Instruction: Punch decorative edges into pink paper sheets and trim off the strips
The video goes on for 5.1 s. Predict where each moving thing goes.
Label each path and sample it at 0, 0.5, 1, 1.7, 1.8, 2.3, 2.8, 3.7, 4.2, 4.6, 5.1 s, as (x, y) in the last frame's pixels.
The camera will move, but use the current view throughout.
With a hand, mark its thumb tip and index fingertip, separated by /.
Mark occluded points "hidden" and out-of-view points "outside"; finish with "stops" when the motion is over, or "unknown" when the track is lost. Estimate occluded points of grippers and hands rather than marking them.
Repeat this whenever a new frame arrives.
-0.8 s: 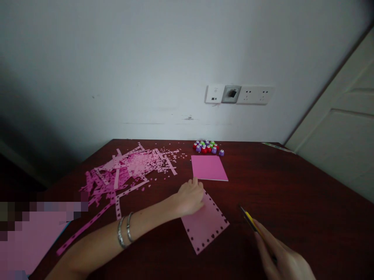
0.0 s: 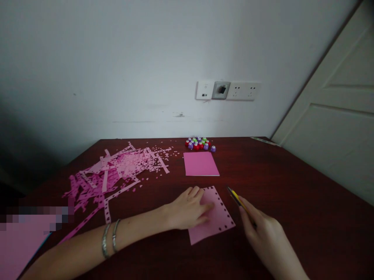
light pink paper sheet: (209, 215) (210, 206) (209, 205) (208, 204) (208, 205) (208, 205) (208, 206) (208, 205) (209, 205) (210, 206) (213, 205)
yellow utility knife: (237, 199) (227, 191) (226, 191) (225, 190) (225, 189) (224, 190) (224, 192) (233, 212) (240, 226) (257, 219) (251, 216)
left hand: (210, 220)/(214, 204) (210, 207)/(218, 195) (211, 207)/(218, 195) (216, 194)/(217, 184) (216, 195)/(218, 182) (218, 197)/(218, 182) (217, 197)/(218, 183) (219, 197)/(218, 182) (219, 197)/(218, 182) (217, 195)/(214, 182) (209, 202)/(216, 194)
right hand: (244, 211)/(236, 197) (233, 197)/(223, 189) (233, 199)/(223, 190) (231, 199)/(224, 189) (231, 198)/(223, 189) (231, 199)/(224, 190) (233, 205)/(225, 194) (249, 235)/(234, 214) (259, 260)/(239, 232) (270, 244)/(255, 220) (263, 232)/(249, 215)

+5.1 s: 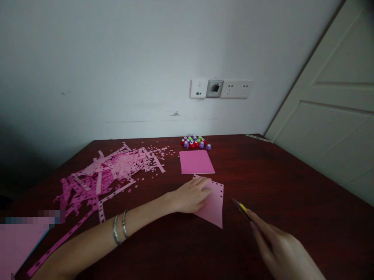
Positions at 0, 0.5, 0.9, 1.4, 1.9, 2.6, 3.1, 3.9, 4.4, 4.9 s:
yellow utility knife: (245, 211) (230, 193) (222, 188) (221, 189) (220, 188) (222, 192) (226, 200) (234, 214) hidden hidden
left hand: (205, 200)/(211, 191) (209, 206)/(211, 192) (211, 208)/(214, 185) (210, 207)/(212, 183) (215, 201)/(214, 183) (215, 202)/(214, 183) (216, 202)/(214, 182) (217, 203)/(214, 182) (216, 202)/(214, 182) (215, 197)/(216, 180)
right hand: (256, 226)/(243, 210) (238, 202)/(228, 192) (230, 200)/(221, 189) (228, 201)/(222, 190) (228, 199)/(221, 190) (231, 207)/(223, 196) (239, 219)/(227, 203) (253, 239)/(236, 219) unknown

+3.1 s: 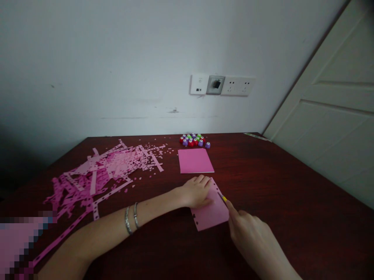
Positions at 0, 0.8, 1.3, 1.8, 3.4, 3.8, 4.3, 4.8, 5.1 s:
light pink paper sheet: (210, 206) (211, 206) (210, 206) (210, 202) (213, 197) (212, 197) (214, 198) (210, 193) (202, 188)
yellow utility knife: (226, 201) (233, 214) hidden hidden hidden (105, 173) stops
right hand: (239, 219)/(226, 202) (252, 240)/(235, 218) unknown

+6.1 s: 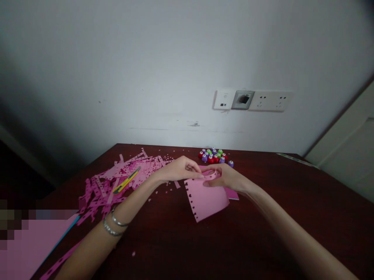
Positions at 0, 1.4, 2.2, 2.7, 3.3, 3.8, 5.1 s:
light pink paper sheet: (207, 196) (215, 189) (204, 202) (202, 202) (204, 196) (212, 210) (217, 192)
left hand: (204, 179)/(204, 180) (197, 173)/(196, 175) (201, 181)/(200, 184) (198, 179)/(198, 181) (207, 172)/(205, 177) (210, 174)/(205, 180) (200, 157)/(195, 166)
right hand: (205, 186)/(198, 173) (213, 175)/(209, 160) (208, 187)/(201, 179) (210, 189)/(208, 187) (208, 181)/(213, 188) (208, 181)/(208, 188) (223, 182)/(224, 182)

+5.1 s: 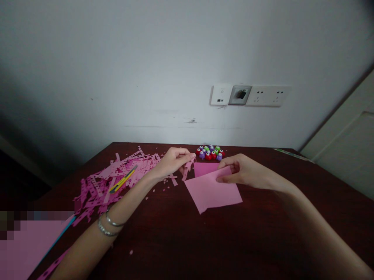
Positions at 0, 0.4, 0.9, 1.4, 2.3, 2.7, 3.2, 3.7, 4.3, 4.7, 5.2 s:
light pink paper sheet: (213, 189) (223, 178) (224, 154) (220, 169) (225, 193) (229, 185) (218, 178) (213, 180) stops
stack of darker pink paper: (206, 170) (206, 170) (206, 170) (206, 170) (206, 170) (206, 170) (206, 170) (206, 170) (206, 170) (206, 170) (216, 183)
punched pink paper strip: (188, 168) (187, 166) (194, 190) (195, 172) (194, 194) (191, 201) (123, 158) hidden hidden hidden hidden
left hand: (196, 155)/(191, 164) (186, 152)/(182, 160) (182, 156)/(183, 153) (197, 164)/(201, 169) (196, 174)/(196, 180) (185, 168)/(185, 175) (124, 149)/(121, 153) (147, 146)/(144, 143) (199, 171)/(193, 166) (199, 171)/(197, 170) (206, 171)/(204, 166)
right hand: (219, 180)/(220, 180) (231, 170)/(230, 170) (238, 150)/(237, 149) (230, 163)/(224, 157) (225, 171)/(221, 177) (233, 166)/(227, 169) (220, 166)/(220, 169) (222, 169)/(224, 164) (218, 183)/(224, 168) stops

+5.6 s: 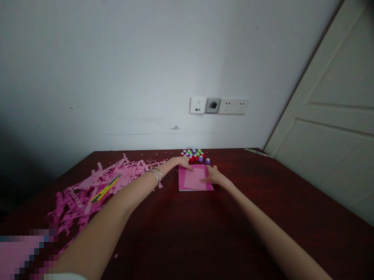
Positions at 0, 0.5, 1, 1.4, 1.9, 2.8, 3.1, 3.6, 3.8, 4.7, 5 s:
light pink paper sheet: (195, 179) (195, 178) (196, 173) (198, 165) (196, 171) (196, 178) (196, 182) (195, 182) (195, 182) (197, 185) (197, 185)
stack of darker pink paper: (195, 177) (196, 177) (196, 171) (198, 163) (197, 169) (197, 176) (195, 180) (195, 181) stops
left hand: (193, 173)/(187, 167) (191, 172)/(189, 166) (192, 163)/(189, 161) (189, 160)/(191, 149) (188, 166)/(188, 158) (191, 177)/(188, 166) (191, 185)/(186, 165) (190, 184)/(184, 171) (190, 185)/(184, 172) (171, 156)/(171, 153) (171, 158)/(175, 157)

